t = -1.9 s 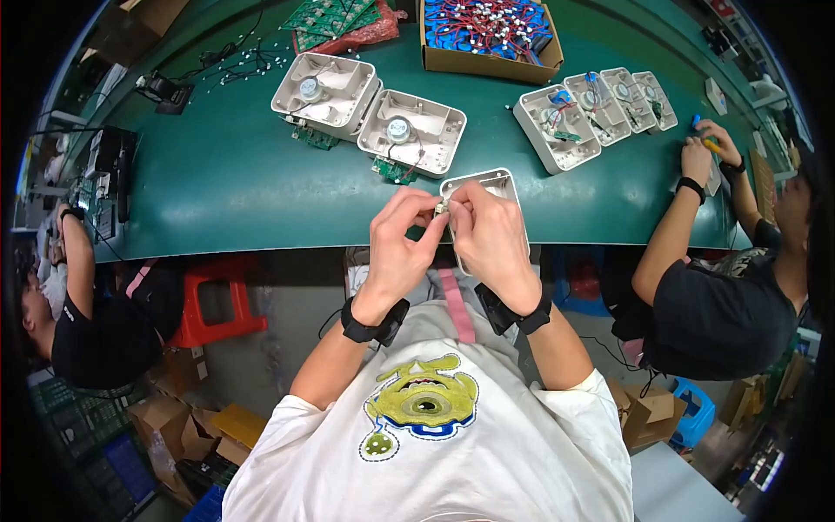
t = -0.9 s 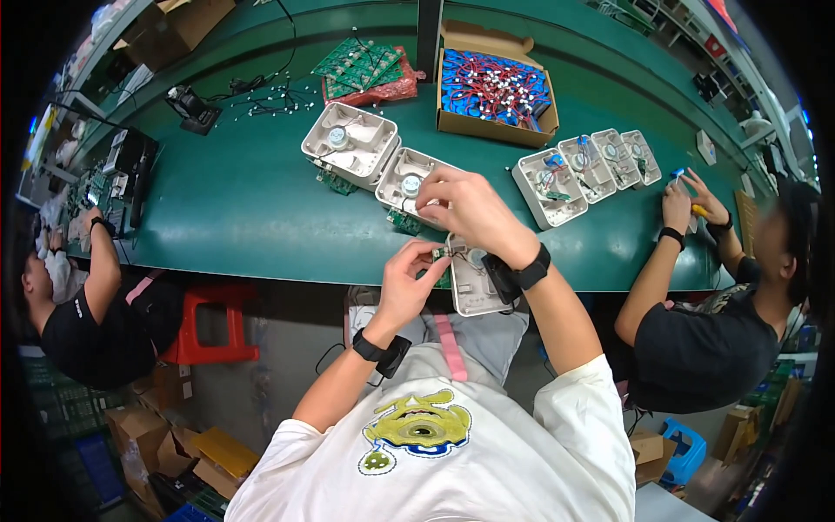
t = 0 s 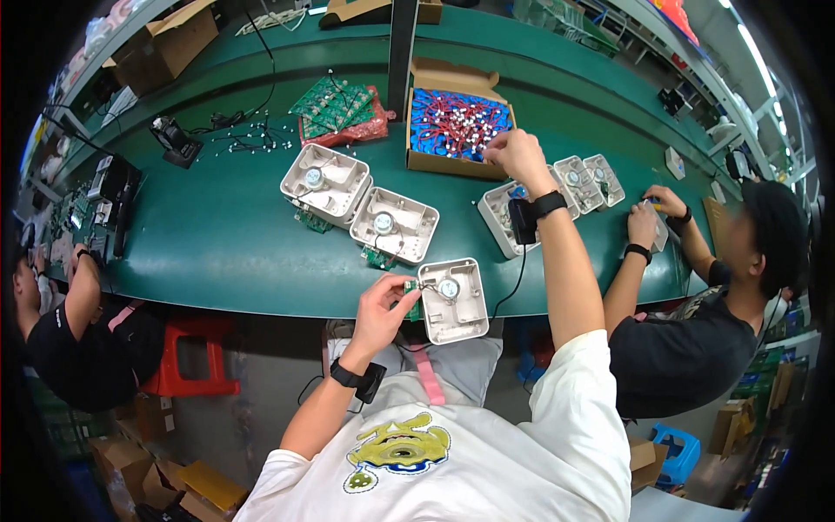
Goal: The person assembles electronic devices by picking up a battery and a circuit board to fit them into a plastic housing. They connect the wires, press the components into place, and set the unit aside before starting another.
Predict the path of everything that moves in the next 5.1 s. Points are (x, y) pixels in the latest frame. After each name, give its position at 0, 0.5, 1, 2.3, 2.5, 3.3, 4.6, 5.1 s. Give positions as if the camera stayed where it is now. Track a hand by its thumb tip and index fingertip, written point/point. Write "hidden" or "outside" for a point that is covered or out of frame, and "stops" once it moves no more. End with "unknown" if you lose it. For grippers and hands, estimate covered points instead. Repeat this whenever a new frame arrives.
white plastic housing with speaker: (453, 300) (453, 300) (453, 300) (453, 300) (453, 300) (453, 300) (505, 223) (516, 215)
small green circuit board: (412, 299) (414, 308) (417, 303) (423, 294) (428, 295) (422, 291) hidden (526, 221)
blue battery with red wires: hidden (509, 135) (467, 284) hidden hidden (452, 285) (517, 214) (530, 212)
left hand: (415, 295)/(414, 280) (417, 306)/(416, 293) (417, 303)/(417, 289) (416, 305)/(416, 286) (420, 306)/(420, 288) (424, 297)/(421, 285) (362, 274)/(347, 261) (379, 259)/(362, 249)
right hand: (486, 156)/(491, 151) (518, 119)/(514, 116) (499, 238)/(492, 235) (430, 303)/(432, 302) (433, 305)/(435, 306) (456, 318)/(475, 275) (499, 254)/(526, 226) (432, 270)/(437, 230)

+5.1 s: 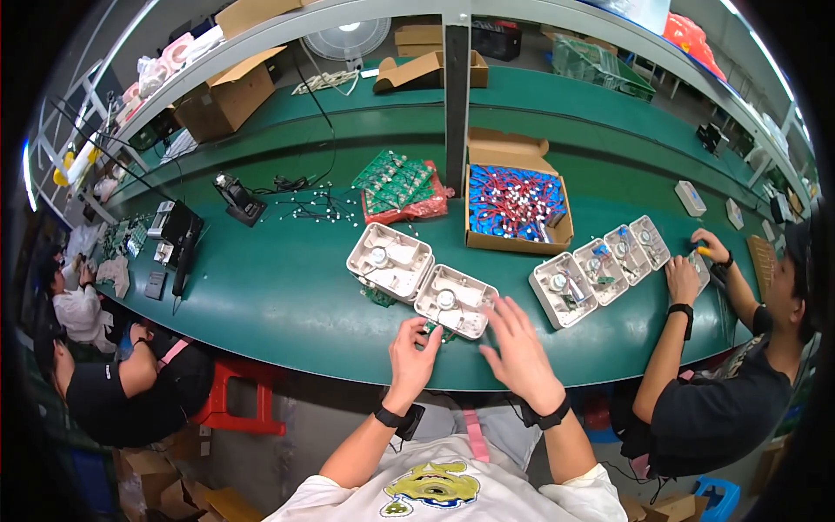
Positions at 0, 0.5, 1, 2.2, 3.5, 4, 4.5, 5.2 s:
white plastic housing with speaker: (457, 300) (467, 327) (468, 334) (480, 363) stops
small green circuit board: (433, 330) (430, 342) (436, 347) (442, 340) (447, 341) (448, 348) stops
left hand: (440, 330)/(425, 321) (440, 340)/(431, 332) (445, 344)/(439, 334) (449, 342)/(447, 336) (450, 344)/(452, 332) (451, 351)/(455, 339) stops
right hand: (486, 344)/(493, 310) (467, 378)/(467, 355) (473, 359)/(469, 351) (500, 348)/(500, 347) (471, 348)/(472, 348) stops

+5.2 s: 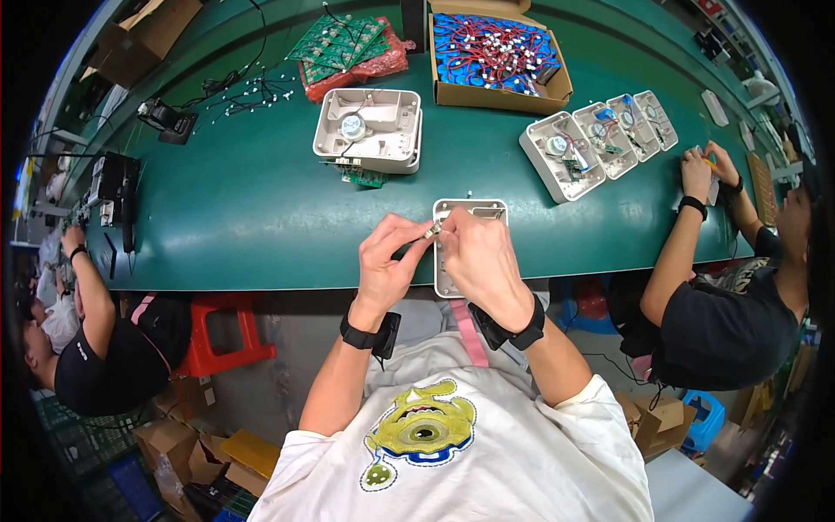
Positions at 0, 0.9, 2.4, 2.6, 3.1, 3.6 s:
right hand: (449, 231)/(450, 235) (557, 106)/(559, 102) (490, 204)/(481, 199) (464, 236)/(454, 233) (438, 246)/(444, 240) (437, 244)/(445, 243)

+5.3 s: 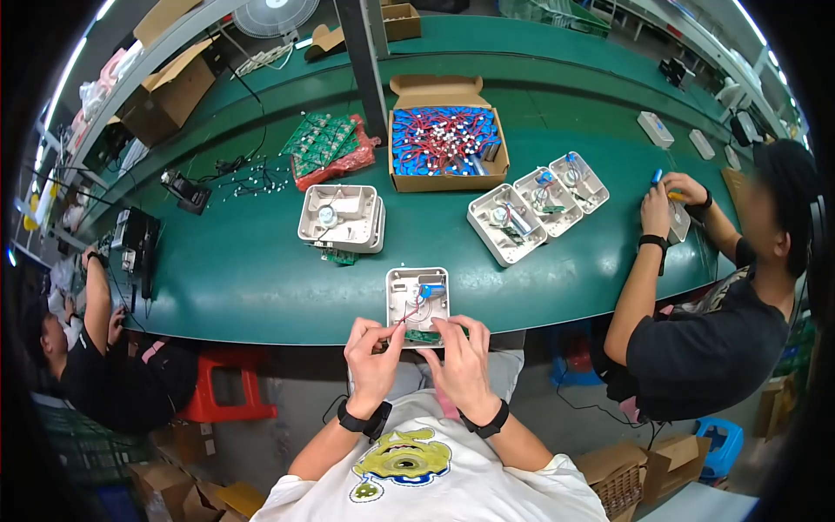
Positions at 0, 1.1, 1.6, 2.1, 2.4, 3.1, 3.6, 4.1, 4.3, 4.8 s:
white plastic housing with speaker: (417, 305) (425, 300) (449, 272) (474, 248) (505, 228) stops
white plastic housing with speaker: (338, 215) (338, 215) (338, 215) (338, 215) (343, 217) (424, 321) (440, 318) (440, 313) (442, 315) (435, 319)
small green circuit board: (421, 337) (429, 332) (458, 305) (484, 280) (517, 253) stops
small green circuit board: (337, 254) (337, 254) (337, 254) (337, 254) (337, 254) (373, 273) (403, 288) (397, 308) (398, 313) (406, 298)
blue battery with red wires: (432, 290) (432, 290) (460, 256) (482, 231) (512, 214) stops
left hand: (404, 331)/(398, 328) (407, 330)/(401, 329) (421, 326)/(426, 312) (293, 269)/(287, 258) (300, 226)/(297, 224) (399, 287)/(395, 280) (413, 281)/(418, 273) (398, 316)/(405, 295) (401, 316)/(408, 298) (408, 305)/(413, 286)
right hand: (426, 352)/(437, 321) (427, 344)/(438, 320) (444, 319)/(461, 287) (470, 294)/(485, 264) (502, 276)/(522, 247) (469, 303)/(468, 284) (472, 288)/(469, 284) (467, 280)/(464, 276) (454, 293)/(453, 290) (430, 306)/(432, 304)

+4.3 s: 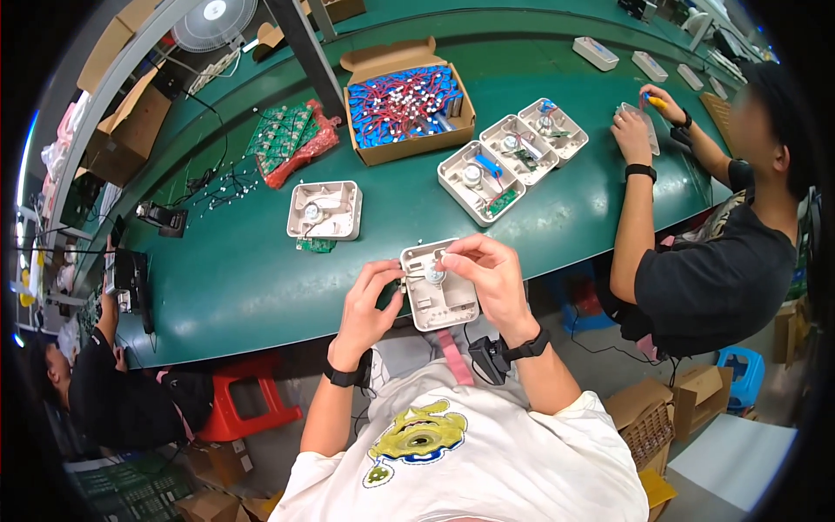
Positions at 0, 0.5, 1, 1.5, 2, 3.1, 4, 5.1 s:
small green circuit board: (397, 290) (401, 273) (410, 274) (412, 275) (411, 281) (404, 279) (410, 283) (413, 288)
left hand: (399, 293)/(402, 273) (404, 280)/(406, 260) (410, 281)/(411, 262) (412, 281)/(411, 262) (409, 286)/(406, 270) (403, 284)/(401, 271) (409, 287)/(406, 274) (409, 296)/(405, 280)
right hand: (448, 259)/(447, 257) (427, 277)/(428, 275) (424, 277)/(422, 275) (426, 278)/(425, 274) (426, 280)/(427, 274) (437, 284)/(434, 279) (425, 283)/(425, 276) (424, 286)/(421, 283)

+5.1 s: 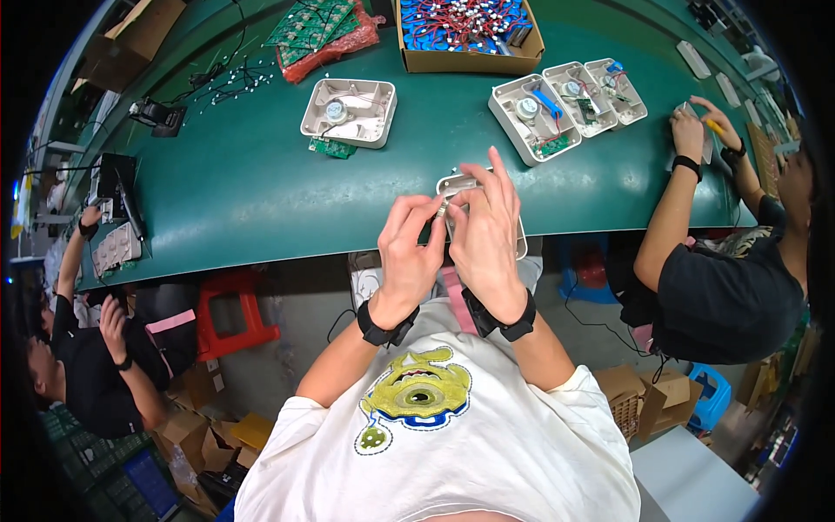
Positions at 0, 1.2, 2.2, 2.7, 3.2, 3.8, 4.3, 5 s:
small green circuit board: (440, 211) (426, 188) (423, 195) (424, 197) (424, 200) (424, 203) (420, 207) (422, 211)
left hand: (438, 219)/(438, 199) (428, 192)/(424, 182) (426, 201)/(421, 192) (425, 204)/(423, 185) (425, 208)/(423, 187) (424, 210)/(421, 192) (421, 211)/(417, 195) (428, 212)/(423, 200)
right hand: (459, 210)/(456, 206) (507, 38)/(504, 33) (513, 178)/(516, 170) (440, 205)/(436, 205) (438, 202)/(445, 203) (436, 205)/(443, 205) (436, 202)/(438, 205) (460, 281)/(465, 218)

